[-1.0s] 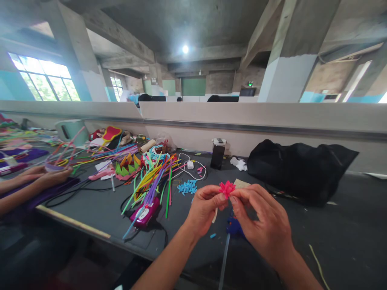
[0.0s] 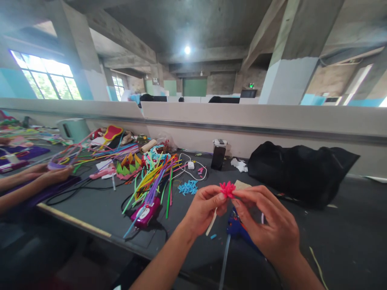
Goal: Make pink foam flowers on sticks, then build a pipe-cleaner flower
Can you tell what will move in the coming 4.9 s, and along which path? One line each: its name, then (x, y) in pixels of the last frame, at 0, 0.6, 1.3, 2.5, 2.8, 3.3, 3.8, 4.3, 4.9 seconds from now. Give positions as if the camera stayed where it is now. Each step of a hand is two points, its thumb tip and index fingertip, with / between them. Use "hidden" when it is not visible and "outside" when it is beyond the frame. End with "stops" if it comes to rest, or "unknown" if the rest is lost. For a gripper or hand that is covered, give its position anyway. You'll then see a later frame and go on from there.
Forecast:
left hand: (226, 196)/(229, 197) (232, 202)/(230, 200) (227, 197)/(228, 197) (228, 200)/(225, 193) (229, 196)/(226, 192) (230, 198)/(227, 194) (233, 203)/(228, 197) (228, 194)/(228, 195) (232, 198)/(231, 202)
right hand: (238, 201)/(234, 196) (239, 202)/(238, 207) (240, 202)/(239, 201) (241, 201)/(239, 203) (246, 202)/(243, 201) (237, 202)/(234, 200) (240, 203)/(238, 206) (238, 204)/(238, 200) (238, 202)/(235, 200)

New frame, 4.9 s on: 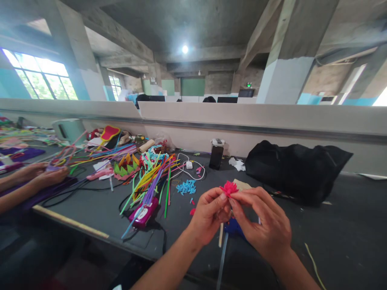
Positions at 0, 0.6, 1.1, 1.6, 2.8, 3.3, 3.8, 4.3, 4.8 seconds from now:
right hand: (234, 201)/(231, 199) (237, 200)/(236, 203) (242, 197)/(238, 197) (238, 199)/(235, 194) (237, 198)/(233, 201) (243, 195)/(237, 193) (236, 197)/(232, 196) (239, 199)/(237, 202) (242, 196)/(235, 193)

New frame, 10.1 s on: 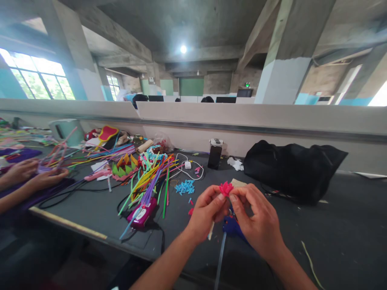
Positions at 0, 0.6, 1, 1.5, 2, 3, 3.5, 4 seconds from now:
left hand: (226, 195)/(228, 198) (228, 201)/(230, 199) (223, 193)/(228, 196) (221, 192)/(226, 201) (223, 196)/(227, 194) (227, 197)/(231, 195) (226, 194)/(223, 189) (228, 197)/(225, 191)
right hand: (232, 196)/(231, 199) (232, 199)/(230, 203) (239, 196)/(235, 194) (231, 199)/(228, 196) (234, 198)/(233, 191) (230, 201)/(228, 186) stops

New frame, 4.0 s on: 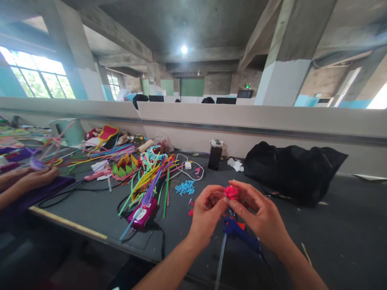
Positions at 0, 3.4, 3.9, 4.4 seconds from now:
pink foam flower on a stick: (231, 193) (216, 183) (211, 191) (216, 187)
left hand: (229, 198)/(226, 192) (216, 188)/(214, 185) (212, 196)/(211, 200) (215, 191)/(214, 191)

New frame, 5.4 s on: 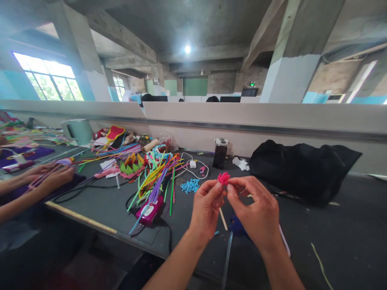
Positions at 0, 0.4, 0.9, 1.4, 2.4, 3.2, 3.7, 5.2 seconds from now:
pink foam flower on a stick: (224, 180) (225, 181) (224, 182) (221, 180) (224, 181) (223, 183) (223, 183) (227, 188)
left hand: (223, 185)/(221, 184) (225, 185)/(223, 185) (222, 185)/(221, 186) (219, 183)/(219, 186) (224, 185)/(223, 180) (221, 185)/(221, 179) (222, 186)/(222, 180) (224, 194)/(229, 184)
right hand: (231, 186)/(228, 185) (233, 186)/(231, 189) (242, 186)/(241, 190) (239, 185)/(237, 186) (227, 187)/(227, 175) (225, 190)/(224, 177) (226, 188)/(222, 178) (239, 190)/(233, 188)

